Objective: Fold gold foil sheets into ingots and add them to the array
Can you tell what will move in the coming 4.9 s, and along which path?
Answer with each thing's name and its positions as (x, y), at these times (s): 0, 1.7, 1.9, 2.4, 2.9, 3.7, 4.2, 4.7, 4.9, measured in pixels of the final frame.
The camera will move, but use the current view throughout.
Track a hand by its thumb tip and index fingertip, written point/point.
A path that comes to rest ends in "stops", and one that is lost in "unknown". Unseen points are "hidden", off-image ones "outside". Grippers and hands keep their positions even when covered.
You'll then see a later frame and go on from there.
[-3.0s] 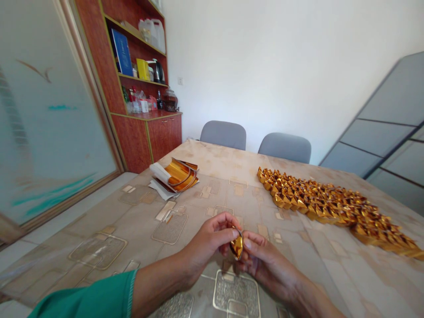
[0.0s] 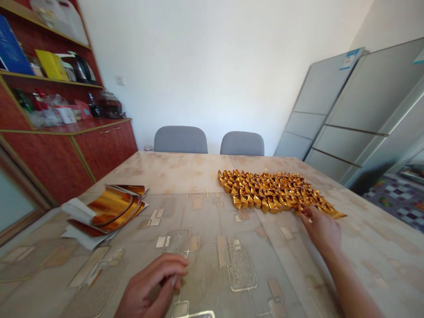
folded gold foil ingot: (304, 213) (273, 208) (271, 210) (265, 209) (256, 206) hidden hidden hidden hidden
gold foil sheet with white back: (109, 207) (107, 206) (106, 206) (105, 207) (104, 193) (215, 238) (194, 266) (199, 270) (201, 266)
right hand: (300, 212)/(302, 214) (277, 209)/(274, 206) (274, 214)/(272, 212) (270, 215)/(267, 214) (259, 216)/(258, 212) (228, 239)/(220, 230) (202, 294)/(191, 290) (215, 300)/(209, 301) (228, 288)/(214, 277)

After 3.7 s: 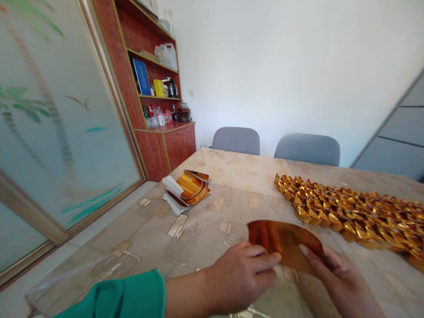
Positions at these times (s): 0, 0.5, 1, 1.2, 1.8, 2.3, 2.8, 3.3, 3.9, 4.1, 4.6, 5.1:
gold foil sheet with white back: (285, 243) (261, 262) (268, 270) (268, 268) (261, 269) (264, 265) (264, 266) (267, 265) (263, 260) (264, 262) (259, 263) (258, 263)
left hand: (272, 286)/(272, 279) (235, 241)/(249, 235) outside/(275, 283) outside/(271, 288) (241, 262)/(252, 246) (244, 258)/(255, 252) (245, 265)/(249, 265) (253, 269)/(261, 264) (262, 285)/(275, 281) (258, 285)/(270, 282) (242, 278)/(244, 280) (245, 266)/(244, 273)
right hand: (303, 250)/(288, 236) (270, 296)/(255, 284) (289, 311)/(281, 307) (300, 307)/(283, 285) (281, 264)/(280, 275) (278, 256)/(285, 268) (279, 254)/(285, 265) (279, 251)/(283, 258) (279, 269)/(275, 275) (283, 269)/(279, 272) (298, 280)/(284, 275) (261, 289)/(261, 284)

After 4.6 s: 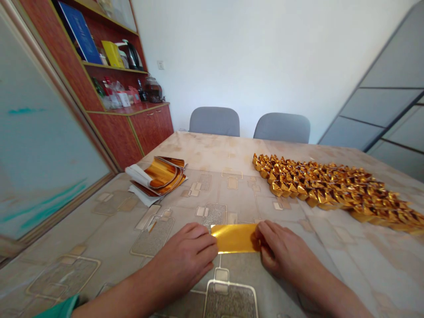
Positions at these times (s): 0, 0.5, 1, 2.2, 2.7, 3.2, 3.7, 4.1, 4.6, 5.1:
gold foil sheet with white back: (235, 238) (234, 239) (238, 244) (244, 238) (245, 236) (244, 236) (246, 235) (247, 234) (244, 237) (246, 233)
left hand: (217, 257)/(219, 258) (222, 245)/(220, 251) (221, 247)/(221, 257) (226, 252)/(224, 246) (227, 239)/(222, 240) (225, 238)/(220, 238) (225, 239)/(217, 237) (234, 258)/(240, 255) (234, 247)/(228, 249) (236, 239)/(231, 244)
right hand: (269, 246)/(258, 244) (236, 261)/(236, 258) (247, 259)/(242, 267) (242, 250)/(241, 263) (244, 246)/(247, 259) (247, 245)/(248, 254) (244, 245)/(240, 244) (246, 246)/(243, 247) (244, 255)/(243, 252) (246, 243)/(247, 252)

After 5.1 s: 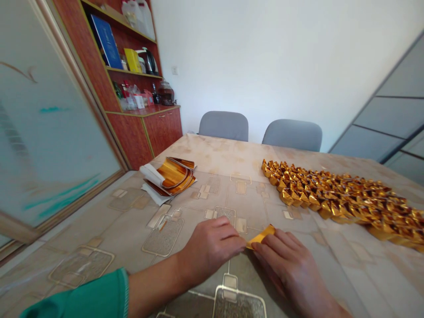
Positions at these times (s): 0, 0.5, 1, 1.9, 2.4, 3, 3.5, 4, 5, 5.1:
gold foil sheet with white back: (256, 240) (255, 237) (252, 234) (235, 274) (243, 251) (240, 247) (238, 250) (239, 249) (244, 250) (244, 250)
left hand: (246, 246)/(240, 250) (235, 228)/(228, 233) (247, 240)/(247, 240) (239, 237)/(247, 216) (241, 295)/(233, 269) (223, 268)/(220, 273) (216, 261)/(217, 266) (227, 261)/(232, 262) (240, 259)/(240, 255) (240, 259)/(240, 258)
right hand: (257, 250)/(257, 261) (269, 245)/(260, 243) (252, 257)/(245, 244) (246, 267)/(238, 269) (249, 259)/(247, 264) (247, 260)/(248, 272) (247, 258)/(248, 267) (247, 257)/(247, 261) (252, 257)/(245, 224) (254, 257)/(247, 221)

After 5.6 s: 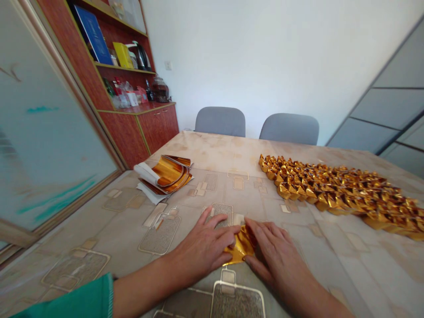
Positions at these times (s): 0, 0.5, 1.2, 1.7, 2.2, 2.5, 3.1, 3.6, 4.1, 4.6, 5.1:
gold foil sheet with white back: (240, 245) (241, 244) (235, 247) (239, 245) (244, 240) (244, 243) (241, 250) (241, 256) (237, 250) stops
left hand: (232, 253)/(233, 249) (231, 261)/(237, 262) (205, 284)/(224, 270) (234, 259)/(232, 257) (224, 245)/(233, 247) (222, 247)/(229, 251) (233, 254)/(230, 261) (225, 269)/(232, 274) (226, 267)/(223, 274) (224, 268)/(225, 273) (227, 267)/(233, 266)
right hand: (252, 250)/(243, 224) (243, 252)/(242, 222) (243, 254)/(241, 223) (250, 235)/(242, 232) (260, 234)/(257, 242) (263, 239)/(260, 248) (256, 251)/(255, 264) (252, 263)/(247, 264) (244, 251)/(243, 251) (243, 241)/(244, 248) (244, 238)/(245, 244)

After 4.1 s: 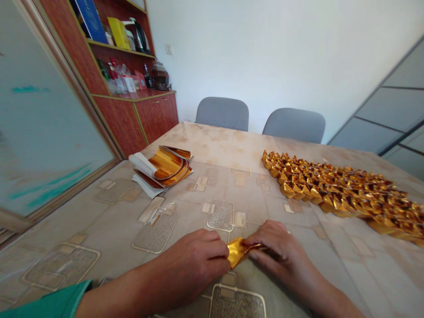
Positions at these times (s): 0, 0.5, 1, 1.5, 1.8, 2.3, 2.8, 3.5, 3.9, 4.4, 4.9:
gold foil sheet with white back: (238, 251) (238, 250) (238, 249) (238, 250) (239, 248) (236, 251) (235, 247) (241, 241) (245, 234) (246, 235) (240, 238)
left hand: (226, 268)/(223, 276) (224, 270)/(225, 274) (227, 269)/(234, 267) (228, 269)/(231, 269) (224, 266)/(233, 269) (227, 274)/(241, 265) (235, 251)/(230, 243) (240, 248)/(239, 244) (237, 232)/(231, 232) (240, 235)/(235, 229) (243, 233)/(233, 237)
right hand: (247, 252)/(245, 252) (244, 241)/(245, 248) (245, 238)/(247, 244) (245, 238)/(245, 242) (245, 238)/(246, 234) (241, 239)/(243, 241) (243, 235)/(244, 242) (242, 240)/(245, 250) (272, 209)/(263, 210) (250, 231)/(247, 238) (247, 242)/(240, 241)

